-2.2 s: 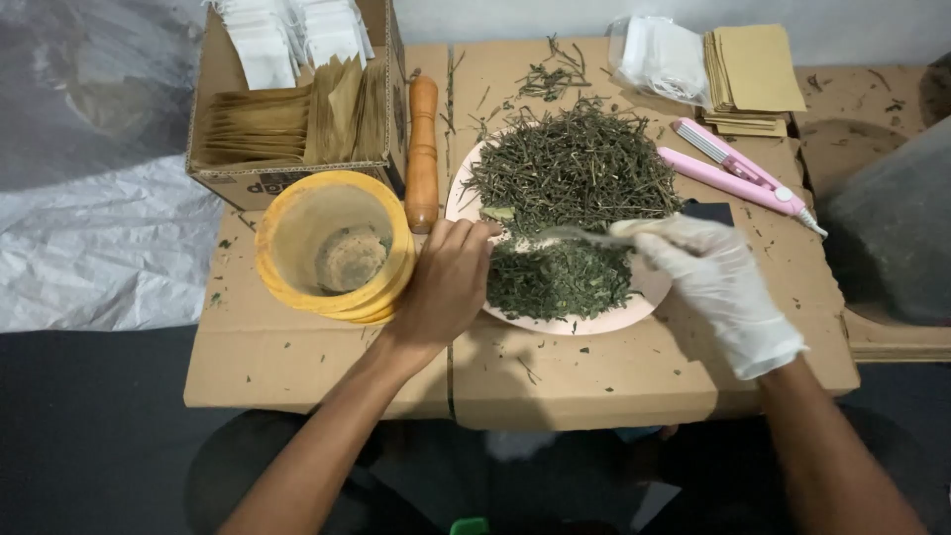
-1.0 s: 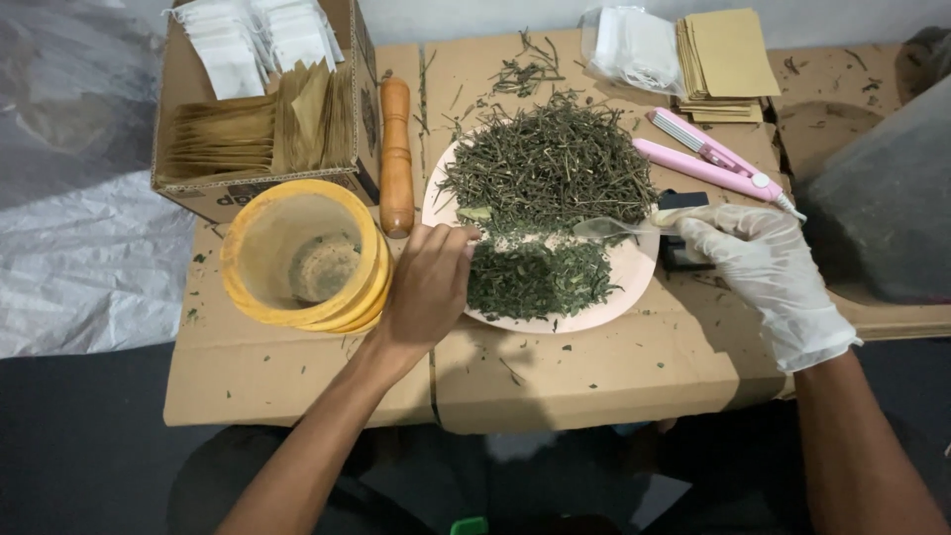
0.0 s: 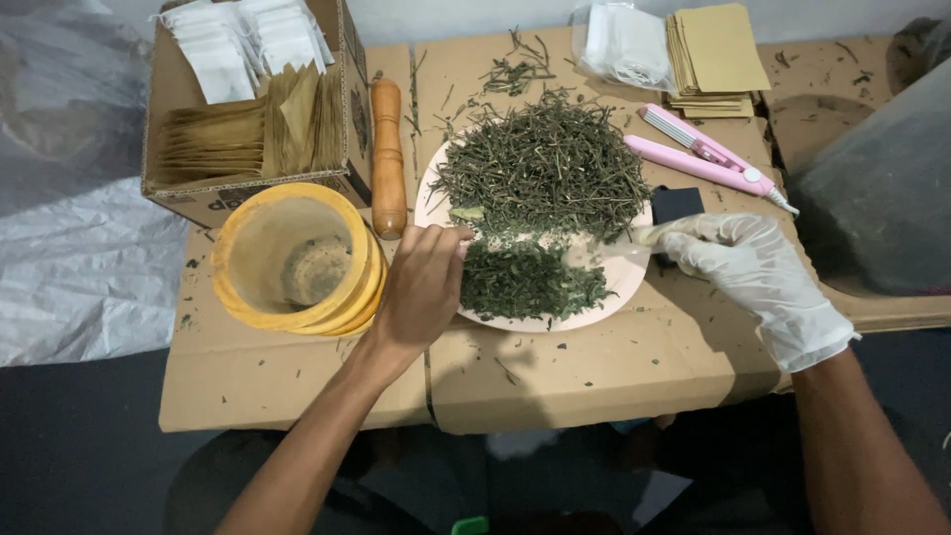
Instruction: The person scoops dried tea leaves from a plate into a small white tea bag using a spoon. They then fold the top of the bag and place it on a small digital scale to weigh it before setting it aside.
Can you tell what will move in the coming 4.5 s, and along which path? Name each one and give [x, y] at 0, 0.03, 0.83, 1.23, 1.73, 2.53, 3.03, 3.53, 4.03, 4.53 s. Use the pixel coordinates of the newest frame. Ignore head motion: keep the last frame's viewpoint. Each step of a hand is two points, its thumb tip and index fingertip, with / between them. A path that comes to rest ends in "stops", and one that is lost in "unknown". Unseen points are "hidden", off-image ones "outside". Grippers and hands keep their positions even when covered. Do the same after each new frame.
clear plastic spoon: [615, 247] [615, 242] [567, 237] [547, 239] [529, 231] [567, 237] [577, 249] [602, 257] stops
clear plastic pack of white tea bags: [623, 45] [623, 45] [623, 45] [623, 45] [623, 45] [623, 45] [623, 45] [623, 45] [647, 49] [629, 50]
left hand: [461, 244]/[472, 239] [461, 244]/[472, 240] [463, 250]/[476, 237] [459, 250]/[474, 239] [452, 253]/[472, 236] [454, 259]/[489, 235] [472, 253]/[491, 229] [504, 249]/[508, 246] [594, 58]/[624, 23] [597, 98]/[615, 42]
right hand: [660, 237]/[646, 230] [658, 235]/[644, 226] [606, 224]/[595, 219] [579, 244]/[574, 238] [565, 230]/[556, 228] [598, 244]/[590, 239] [600, 268]/[597, 250] [643, 219]/[634, 204] [631, 157]/[644, 85] [627, 152]/[632, 84]

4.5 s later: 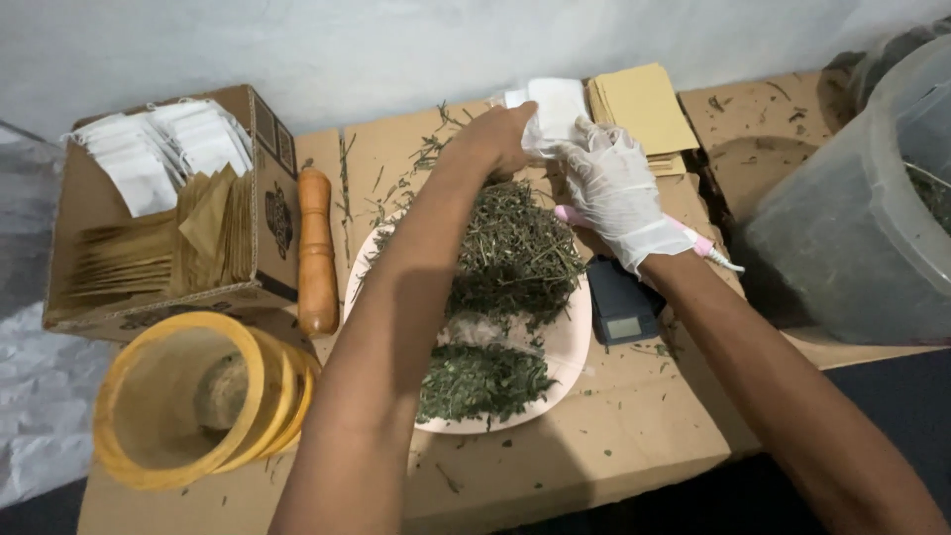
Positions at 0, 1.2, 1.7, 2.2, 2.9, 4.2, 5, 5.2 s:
small white drawstring tea bag: hidden hidden hidden hidden [554, 110] [463, 348] stops
clear plastic pack of white tea bags: [547, 119] [546, 121] [550, 122] [553, 125] [554, 128] [509, 151] stops
left hand: [524, 165]/[536, 110] [548, 150]/[543, 112] [531, 149]/[538, 102] [539, 144]/[547, 105] [539, 131]/[556, 123] [450, 338]/[450, 328] [456, 342]/[458, 331] [466, 357]/[454, 321]
right hand: [562, 215]/[554, 151] [554, 180]/[551, 137] [561, 115]/[562, 109] [561, 125]/[564, 121] [563, 115]/[560, 118] [498, 344]/[483, 274] [491, 363]/[498, 354] [491, 358]/[498, 356]

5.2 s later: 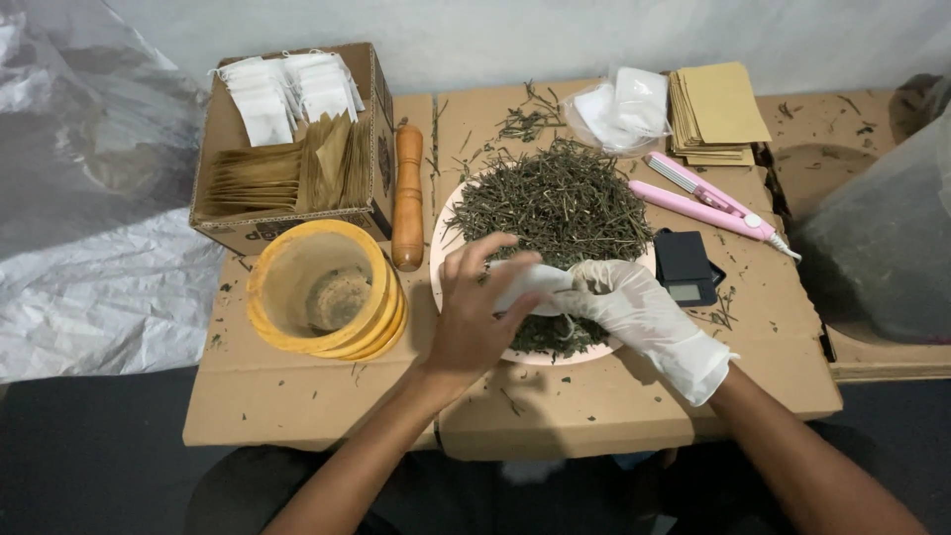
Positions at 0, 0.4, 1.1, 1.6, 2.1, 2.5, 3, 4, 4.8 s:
clear plastic spoon: hidden hidden hidden hidden hidden hidden hidden [596, 299] [582, 251]
small white drawstring tea bag: [535, 288] [552, 294] [529, 282] [522, 282] [534, 292] [541, 297] [546, 304] [498, 277] [497, 285]
left hand: [548, 290]/[538, 259] [565, 308]/[571, 285] [530, 269]/[531, 273] [514, 261]/[523, 276] [534, 272]/[542, 281] [543, 282]/[543, 282] [559, 299]/[559, 295] [512, 297]/[501, 248] [508, 300]/[505, 257]
right hand: [560, 303]/[564, 303] [552, 296]/[558, 298] [548, 296]/[545, 276] [534, 311]/[537, 277] [530, 306]/[531, 282] [523, 329]/[523, 309] [525, 347]/[515, 318] [618, 325]/[621, 310] [645, 248]/[630, 232]

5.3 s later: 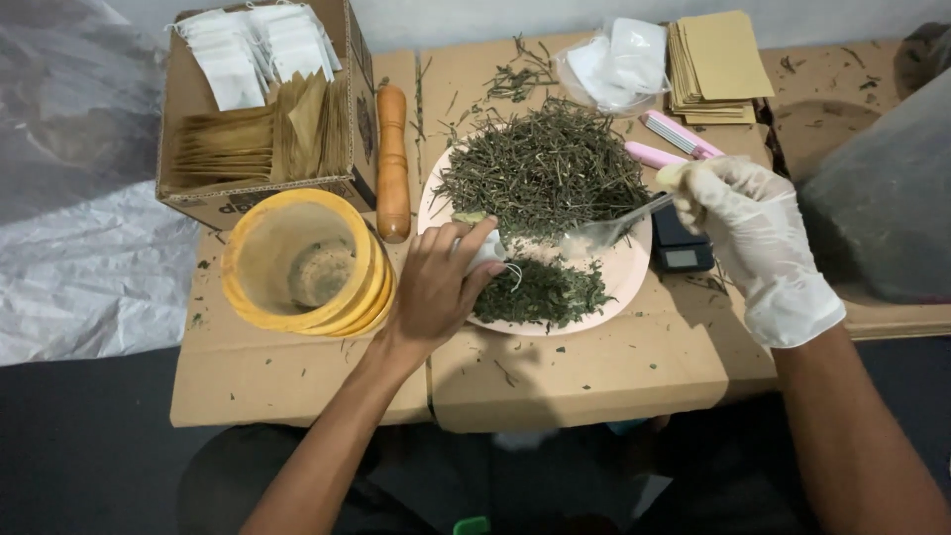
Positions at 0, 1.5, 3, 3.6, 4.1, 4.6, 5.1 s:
small white drawstring tea bag: [486, 251] [523, 263] [504, 250] stops
left hand: [498, 267]/[493, 221] [541, 287]/[531, 233] [519, 275]/[504, 219] stops
right hand: [688, 176]/[681, 181] [666, 171]/[644, 179] [658, 194]/[637, 197] [673, 191]/[653, 199] [669, 191]/[653, 203] [671, 191]/[655, 197] [661, 199]/[643, 206]

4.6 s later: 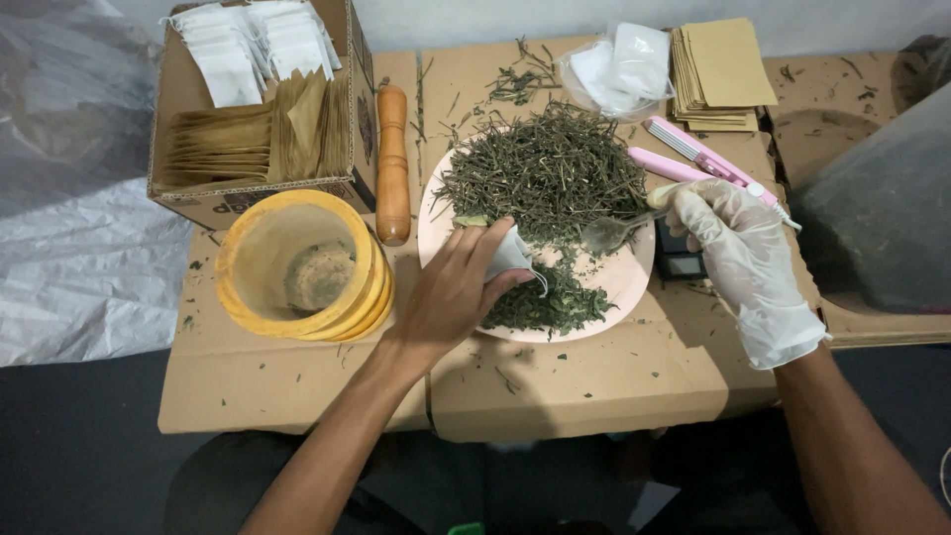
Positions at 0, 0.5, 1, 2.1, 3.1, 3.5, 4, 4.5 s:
clear plastic spoon: [630, 224] [623, 233] [632, 228] [623, 233] [645, 227] [625, 239] [617, 243] [609, 231]
right hand: [679, 196]/[663, 202] [670, 204]/[650, 210] [682, 196]/[667, 207] [664, 214]/[650, 219] [695, 203]/[672, 211] [665, 221]/[650, 226] [653, 233]/[641, 243] [663, 209]/[644, 213]

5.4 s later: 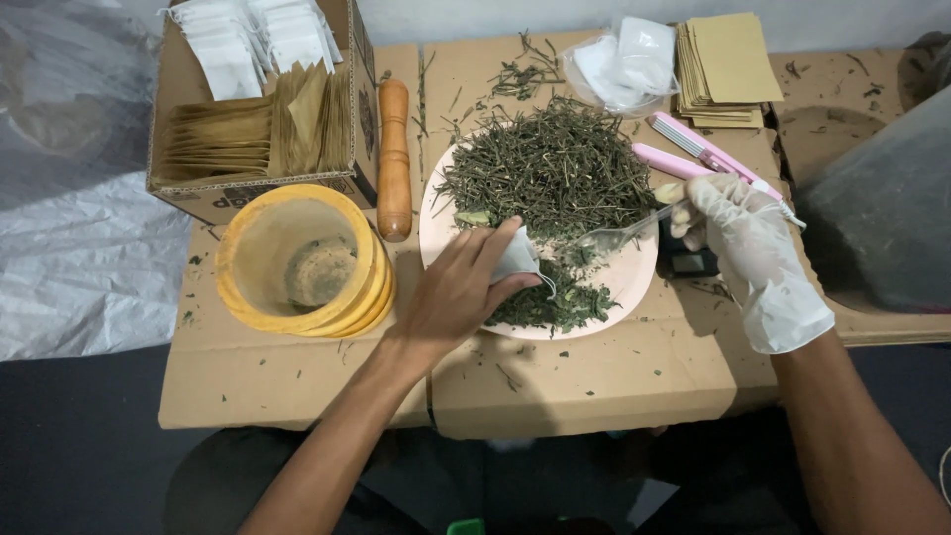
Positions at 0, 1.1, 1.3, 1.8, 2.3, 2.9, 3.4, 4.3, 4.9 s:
clear plastic spoon: [627, 232] [604, 242] [595, 244] [589, 252] [605, 247] [625, 227] [635, 229] [653, 242] [652, 264]
small white drawstring tea bag: [516, 257] [534, 270] [539, 270] [548, 268] [543, 262] [536, 255] [541, 256] [534, 256] [517, 269]
left hand: [532, 286]/[520, 226] [555, 296]/[544, 240] [561, 298]/[547, 240] [565, 295]/[558, 239] [561, 286]/[551, 229] [554, 272]/[541, 222] [557, 273]/[549, 223] [547, 270]/[541, 224] [526, 283]/[526, 237]
right hand: [690, 183]/[667, 194] [651, 208]/[635, 219] [635, 209]/[619, 219] [594, 246]/[579, 251] [650, 239]/[634, 237] [713, 234]/[690, 228] [728, 213]/[708, 213] [701, 197]/[677, 211] [690, 217]/[671, 231]

